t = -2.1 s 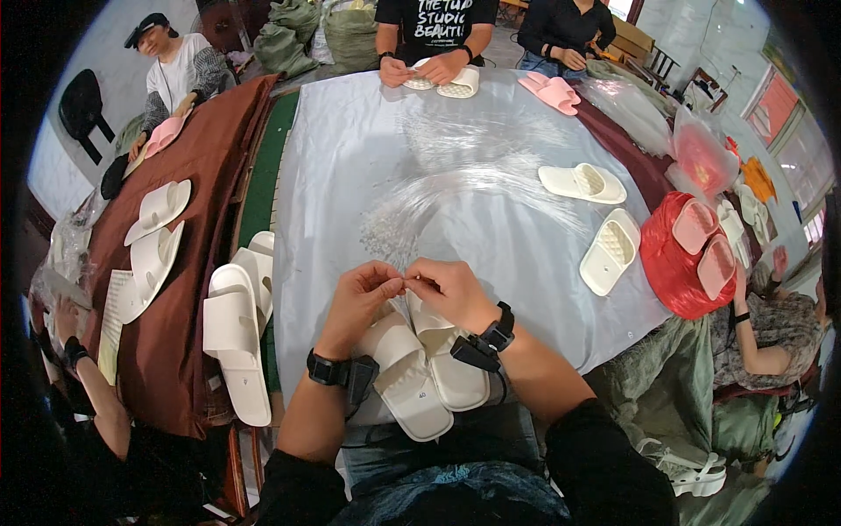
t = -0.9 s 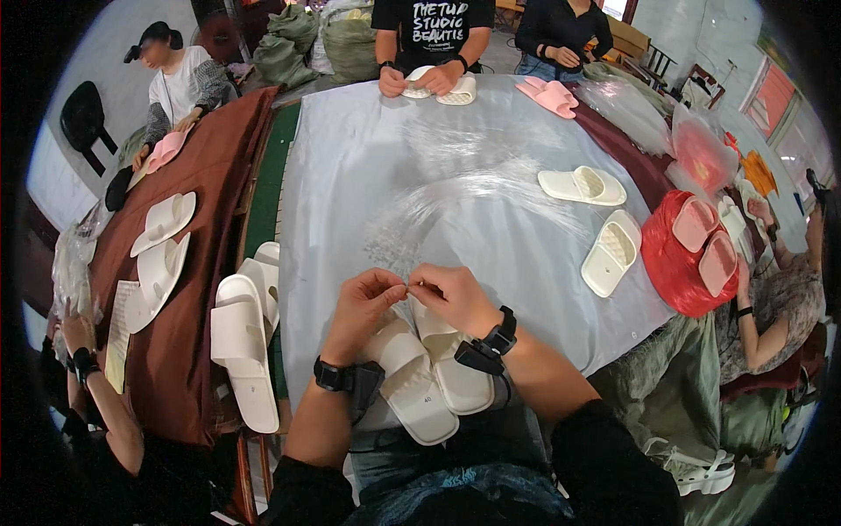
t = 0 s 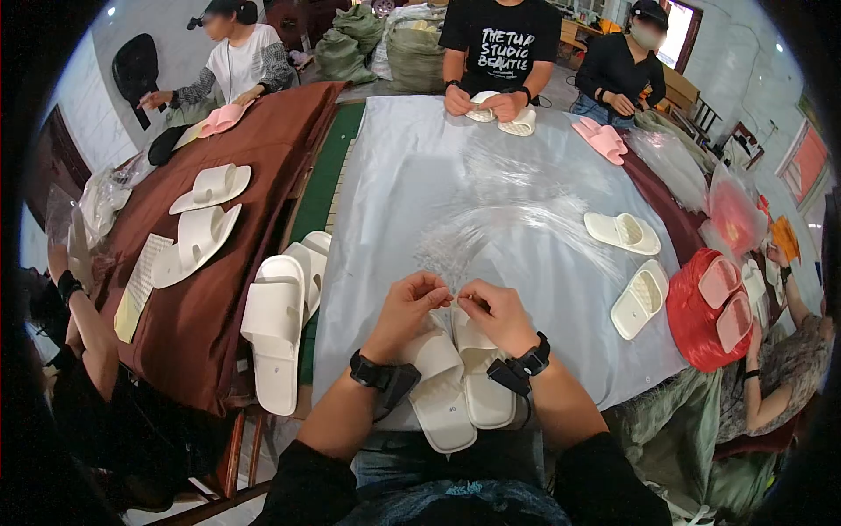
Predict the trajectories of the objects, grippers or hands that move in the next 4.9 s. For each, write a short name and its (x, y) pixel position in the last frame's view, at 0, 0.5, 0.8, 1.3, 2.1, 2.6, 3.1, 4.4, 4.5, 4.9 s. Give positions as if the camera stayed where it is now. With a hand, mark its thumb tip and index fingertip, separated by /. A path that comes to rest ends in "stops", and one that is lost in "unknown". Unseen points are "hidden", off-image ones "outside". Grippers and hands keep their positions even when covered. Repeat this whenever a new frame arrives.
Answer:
white slide slipper: (484, 372) (484, 372) (484, 372) (484, 372) (484, 372) (484, 372) (484, 372) (484, 372) (484, 372) (490, 352)
left hand: (444, 290)/(446, 291) (446, 289)/(447, 289) (460, 299)/(460, 297) (456, 295)/(457, 293) (456, 295)/(456, 294) (445, 283)/(447, 283) (452, 292)/(452, 290) (434, 280)/(433, 280) (427, 273)/(427, 274) (161, 328)/(166, 321)
right hand: (461, 302)/(465, 298) (467, 296)/(467, 289) (470, 296)/(473, 293) (470, 296)/(472, 292) (472, 295)/(474, 290) (468, 299)/(470, 294) (470, 296)/(472, 293) (470, 295)/(472, 288) (476, 289)/(478, 281) (500, 415)/(495, 396)

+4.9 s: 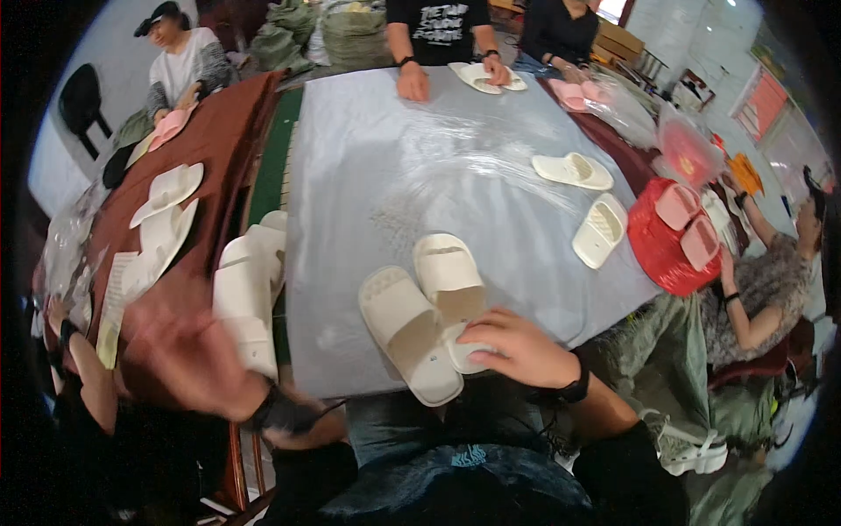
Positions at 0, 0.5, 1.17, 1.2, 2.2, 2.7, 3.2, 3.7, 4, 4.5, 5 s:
white slide slipper: (409, 334) (409, 323) (681, 193) (677, 196) hidden hidden hidden hidden hidden hidden hidden
white slide slipper: (455, 296) (450, 276) (719, 212) (719, 215) hidden hidden hidden hidden hidden hidden hidden
white slide slipper: (160, 245) (160, 245) (160, 245) (160, 245) (160, 245) (167, 244) (146, 171) (212, 132) (452, 227) (490, 303) (490, 303)
white slide slipper: (168, 192) (168, 192) (168, 192) (168, 192) (168, 192) (168, 192) (168, 192) (285, 201) (353, 337) (416, 283) (423, 305)
left hand: (135, 322)/(139, 313) (130, 455)/(138, 461) (209, 366)/(221, 373) (215, 362)/(225, 371) (351, 336)/(352, 328) (154, 240)/(138, 229) (128, 174)/(124, 165) (162, 164)/(156, 161) (435, 275)/(436, 263) (397, 310)/(400, 285) (412, 359)/(407, 333)
right hand: (479, 358)/(469, 339) (418, 341)/(428, 306) (686, 177)/(696, 180) (688, 182)/(694, 185) (361, 337)/(358, 350) (461, 287)/(465, 303) (503, 278)/(501, 291) (495, 296)/(491, 308) (541, 299)/(531, 308) (558, 302)/(548, 307) (535, 271)/(523, 275)

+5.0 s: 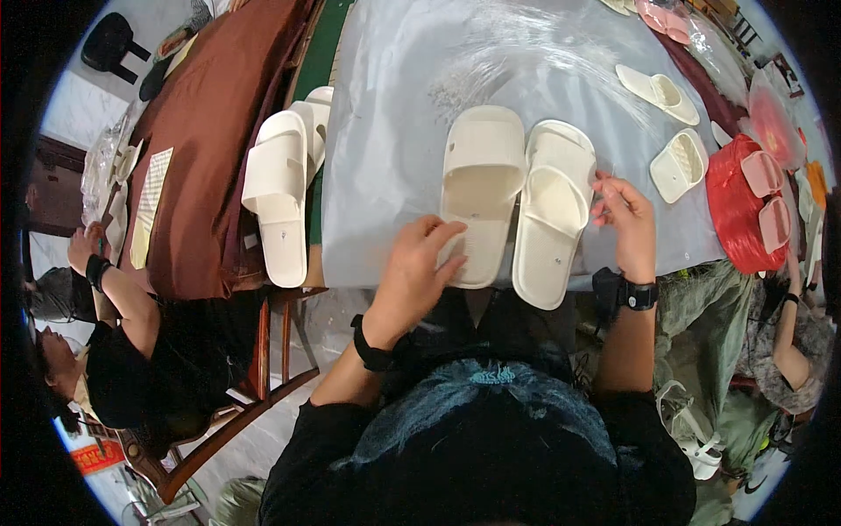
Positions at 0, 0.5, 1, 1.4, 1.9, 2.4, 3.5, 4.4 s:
white slide slipper: (553, 213) (553, 213) (574, 167) (582, 180) stops
left hand: (456, 254)/(455, 224) (437, 224)/(440, 202) (437, 124)/(438, 108) (458, 128)/(460, 126) (465, 139)/(464, 144) (468, 126)/(465, 137) (461, 136)/(467, 137) (459, 120)/(461, 121)
right hand: (609, 186)/(594, 187) (597, 218)/(585, 221) (581, 210)/(574, 211) (512, 206)/(510, 221) (478, 173)/(479, 177) (480, 168)/(479, 167) stops

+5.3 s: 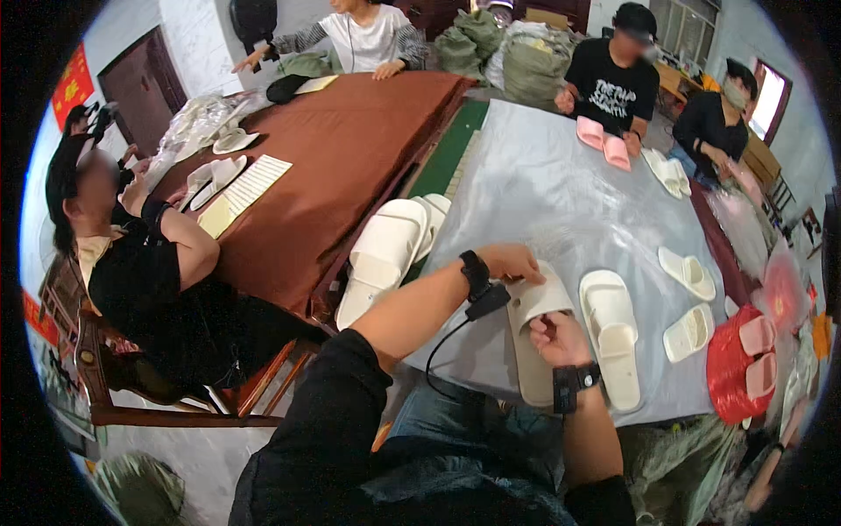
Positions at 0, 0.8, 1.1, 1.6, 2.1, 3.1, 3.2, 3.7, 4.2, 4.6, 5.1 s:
white slide slipper: (611, 334) (611, 334) (611, 334) (611, 334) (611, 334) (609, 309) (609, 308) (613, 309) (617, 311) stops
left hand: (542, 283)/(534, 285) (540, 275)/(536, 272) (537, 264)/(533, 260) (577, 242)/(573, 243) (605, 272)/(604, 272) (618, 273)/(617, 272) (622, 266)/(621, 266) (629, 273)/(628, 272) (634, 276)/(635, 276) (623, 255)/(622, 255) (575, 250)/(574, 253)
right hand: (543, 308)/(540, 311) (547, 324)/(543, 314) (549, 333)/(544, 325) (605, 370)/(591, 374) (612, 368)/(600, 378) (606, 313)/(602, 315) (603, 311)/(600, 311) (601, 309)/(599, 311) (600, 309)/(598, 311) (636, 322)/(627, 324) (583, 263)/(580, 265)

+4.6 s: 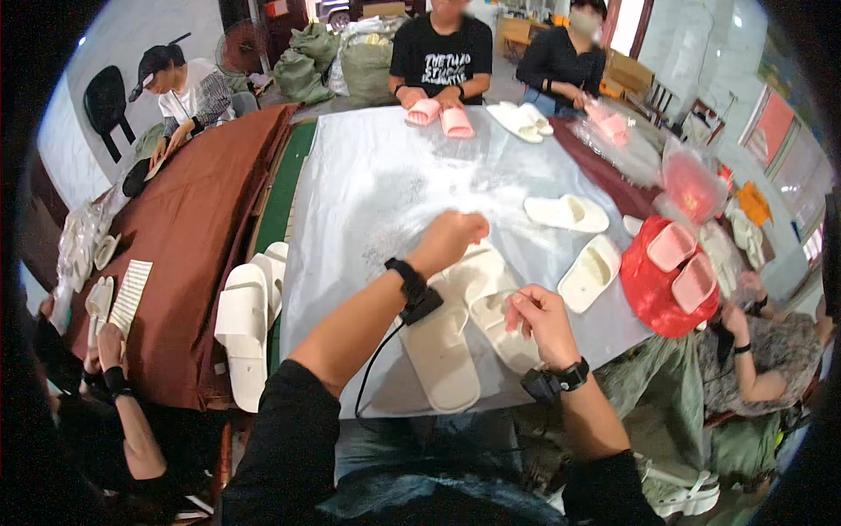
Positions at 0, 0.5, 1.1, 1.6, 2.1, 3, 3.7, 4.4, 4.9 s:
thin clear plastic tie: hidden (434, 257) (418, 274) (417, 270) (417, 273) (411, 274) (418, 279) (426, 276) (420, 273)
left hand: (482, 233)/(481, 233) (425, 248)/(427, 251) (410, 270)/(409, 269) (409, 272)/(407, 272) (414, 281)/(412, 278) (403, 275)/(400, 273) (413, 281)/(411, 277) (423, 280)/(419, 278) (417, 274)/(417, 275)
right hand: (518, 298)/(509, 302) (441, 257)/(440, 260) (428, 275)/(433, 274) (428, 274)/(433, 272) (426, 275)/(431, 273) (421, 279)/(427, 278) (424, 282)/(427, 278) (433, 280)/(435, 277) (429, 278)/(428, 272)

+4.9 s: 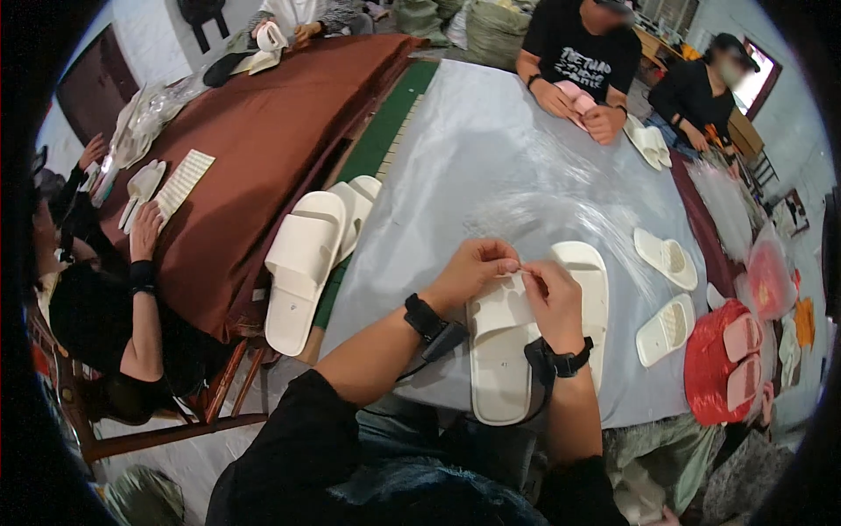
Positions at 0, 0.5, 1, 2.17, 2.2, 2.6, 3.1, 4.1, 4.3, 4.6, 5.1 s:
left hand: (517, 267)/(515, 268) (514, 269)/(513, 267) (512, 265)/(514, 262) (503, 250)/(502, 251) stops

